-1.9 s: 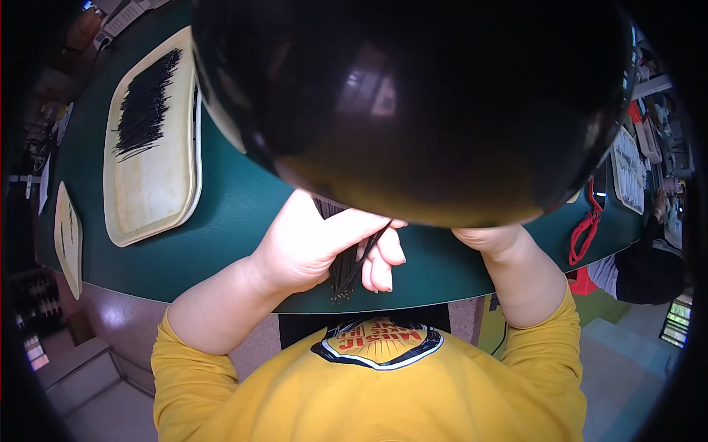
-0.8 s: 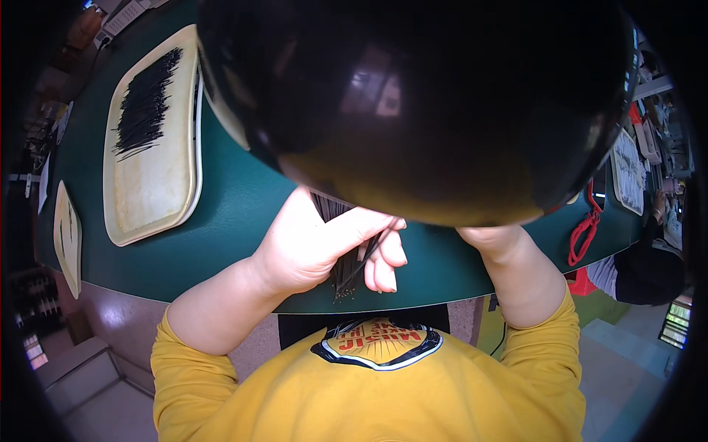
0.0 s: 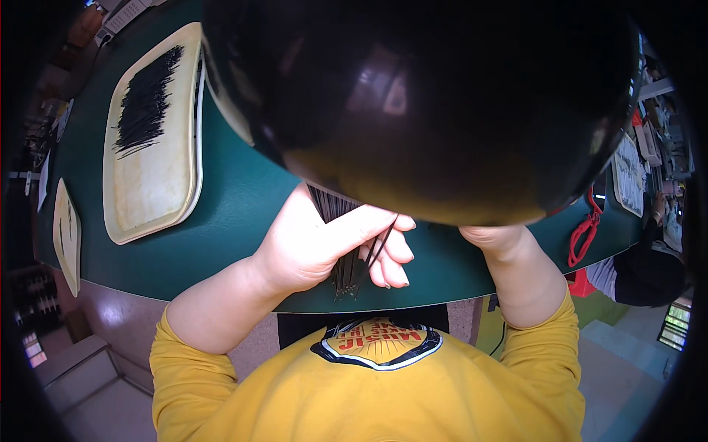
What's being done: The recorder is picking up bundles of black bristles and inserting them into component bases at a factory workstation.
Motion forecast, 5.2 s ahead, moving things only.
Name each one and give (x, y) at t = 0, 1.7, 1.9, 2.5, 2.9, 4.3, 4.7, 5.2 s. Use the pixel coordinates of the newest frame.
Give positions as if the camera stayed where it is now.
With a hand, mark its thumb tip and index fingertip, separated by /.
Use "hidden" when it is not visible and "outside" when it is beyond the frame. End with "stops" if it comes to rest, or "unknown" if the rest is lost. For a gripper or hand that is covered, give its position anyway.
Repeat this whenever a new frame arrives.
thick bundle of black bristles with silver tips: (343, 227) (349, 218) (351, 217) (348, 215) (346, 210) (354, 215) (348, 211) (347, 211)
small bundle of black bristles: hidden hidden hidden (446, 217) (453, 182) hidden (439, 236) (441, 222)
left hand: (385, 205)/(401, 223) (397, 205)/(403, 222) (395, 205)/(405, 224) (387, 198)/(406, 218) (384, 199)/(409, 221) (392, 195)/(404, 213) (396, 199)/(397, 218) (392, 193)/(393, 209)
right hand: (425, 180)/(418, 195) (421, 179)/(424, 185) (421, 177)/(425, 187) (468, 138)/(461, 155) (448, 133)/(445, 130) (412, 186)/(401, 180) (439, 155)/(422, 192) (444, 155)/(428, 172)

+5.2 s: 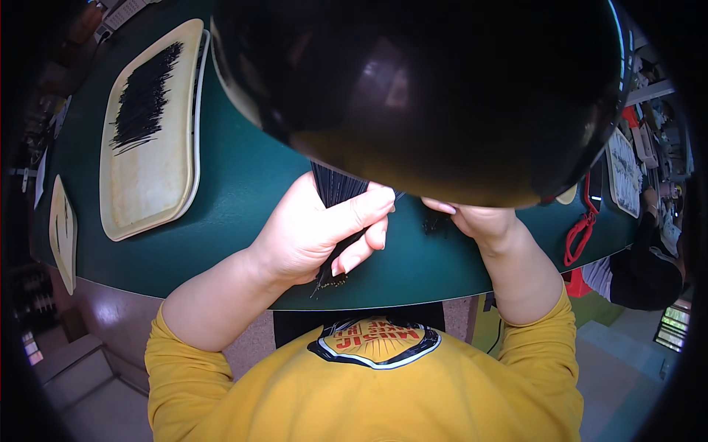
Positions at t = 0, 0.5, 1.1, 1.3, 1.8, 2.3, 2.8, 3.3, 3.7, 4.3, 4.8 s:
right hand: (438, 153)/(422, 169) (437, 143)/(414, 169) (441, 149)/(424, 179) (424, 157)/(419, 187) (413, 173)/(422, 177) (416, 173)/(423, 167) (425, 160)/(420, 186) (421, 169)/(406, 188) (457, 138)/(436, 169) (419, 177)/(416, 190) (438, 146)/(418, 163)

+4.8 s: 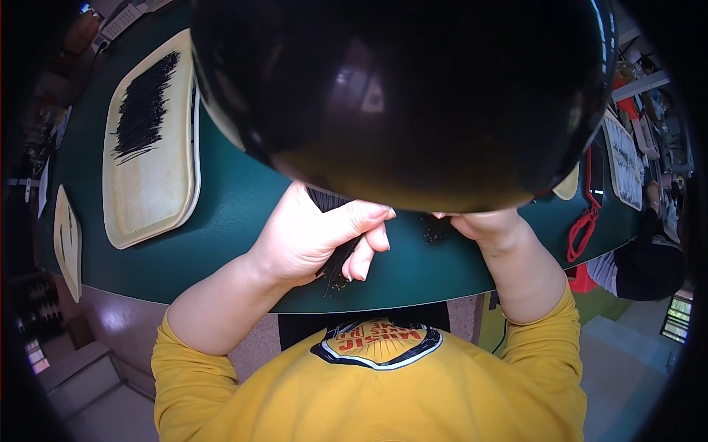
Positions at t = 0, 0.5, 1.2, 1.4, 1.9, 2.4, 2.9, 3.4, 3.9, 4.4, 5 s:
thick bundle of black bristles with silver tips: (336, 217) (334, 215) (335, 214) (339, 216) (336, 215) (331, 211) (331, 207) (338, 214) (344, 215) (367, 235) (337, 202)
left hand: (380, 195)/(384, 209) (383, 197)/(380, 209) (379, 194)/(378, 210) (375, 196)/(383, 208) (379, 195)/(380, 203) (383, 199)/(378, 208) (377, 189)/(375, 202) (369, 180)/(386, 200) (363, 170)/(369, 205) (392, 219)/(395, 229) (378, 190)/(397, 204)
right hand: (432, 146)/(413, 164) (431, 165)/(430, 146) (443, 147)/(428, 148) (431, 160)/(412, 176) (457, 124)/(423, 141) (445, 150)/(439, 139) (452, 130)/(426, 145) (411, 162)/(402, 187) (489, 110)/(467, 124) (458, 118)/(476, 101) (452, 121)/(448, 121)

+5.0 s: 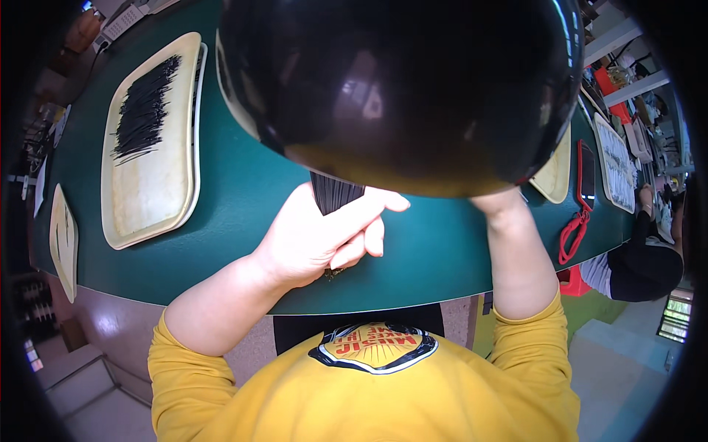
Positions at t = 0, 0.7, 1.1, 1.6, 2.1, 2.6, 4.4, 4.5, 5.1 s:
thick bundle of black bristles with silver tips: (337, 204) (338, 211) (329, 204) (317, 203) (320, 207) (321, 207) (315, 196) (315, 195) (320, 197)
left hand: (377, 193)/(395, 207) (382, 201)/(389, 214) (375, 198)/(378, 210) (358, 189)/(365, 192) (359, 191)/(370, 193) (361, 193)/(373, 198) (349, 177)/(365, 188) (351, 175)/(366, 185) (361, 174)/(380, 181)
right hand: (448, 128)/(444, 128) (436, 154)/(403, 169) (392, 170)/(378, 169) (428, 159)/(399, 169) (394, 170)/(380, 156) (394, 170)/(380, 151) (488, 91)/(468, 82) (470, 100)/(457, 97) (402, 169)/(392, 172)

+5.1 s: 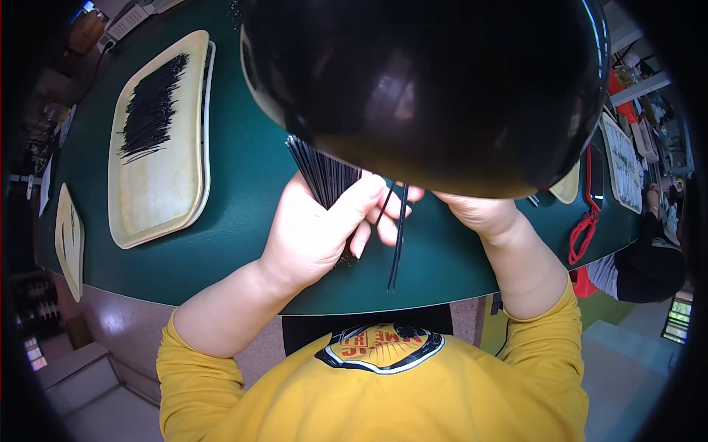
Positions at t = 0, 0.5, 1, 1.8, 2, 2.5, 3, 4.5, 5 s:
thick bundle of black bristles with silver tips: (332, 197) (336, 200) (337, 199) (335, 200) (335, 201) (335, 201) (336, 199) (361, 200) (340, 201)
left hand: (373, 174)/(392, 181) (381, 185)/(395, 185) (381, 185)/(391, 202) (371, 189)/(384, 213) (371, 191)/(381, 217) (377, 191)/(383, 209) (377, 185)/(381, 201) (399, 200)/(406, 223) (388, 196)/(382, 213)
right hand: (415, 169)/(404, 172) (411, 177)/(404, 159) (425, 163)/(434, 140) (417, 177)/(403, 161) (421, 181)/(402, 158) (426, 170)/(427, 162) (538, 92)/(526, 56) (443, 160)/(433, 150) (457, 140)/(432, 167)

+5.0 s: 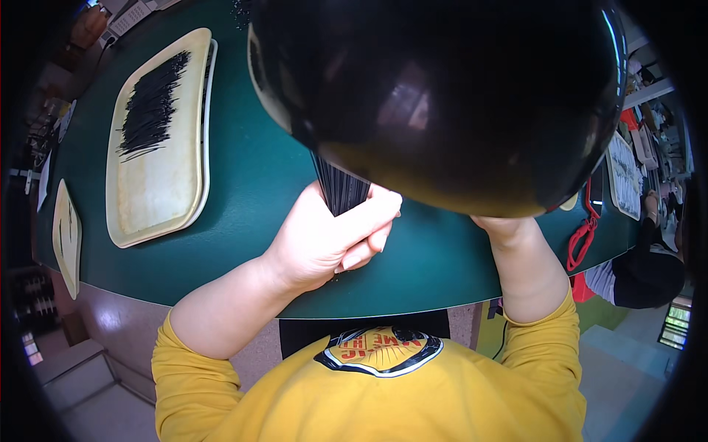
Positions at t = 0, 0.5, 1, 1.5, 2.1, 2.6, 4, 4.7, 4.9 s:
thick bundle of black bristles with silver tips: (344, 204) (337, 205) (342, 207) (338, 207) (341, 206) (346, 205) (331, 206) (319, 230) (354, 218)
left hand: (392, 201)/(386, 218) (382, 200)/(380, 220) (390, 207)/(391, 224) (382, 199)/(386, 214) (385, 201)/(388, 217) (392, 197)/(392, 215) (374, 201)/(379, 213) (377, 218)/(372, 224) (396, 208)/(393, 215)
right hand: (464, 146)/(437, 172) (420, 188)/(404, 169) (463, 137)/(445, 153) (444, 176)/(449, 151) (450, 175)/(446, 189) (443, 160)/(457, 149) (475, 137)/(422, 160) (471, 138)/(450, 113) (453, 143)/(440, 143)

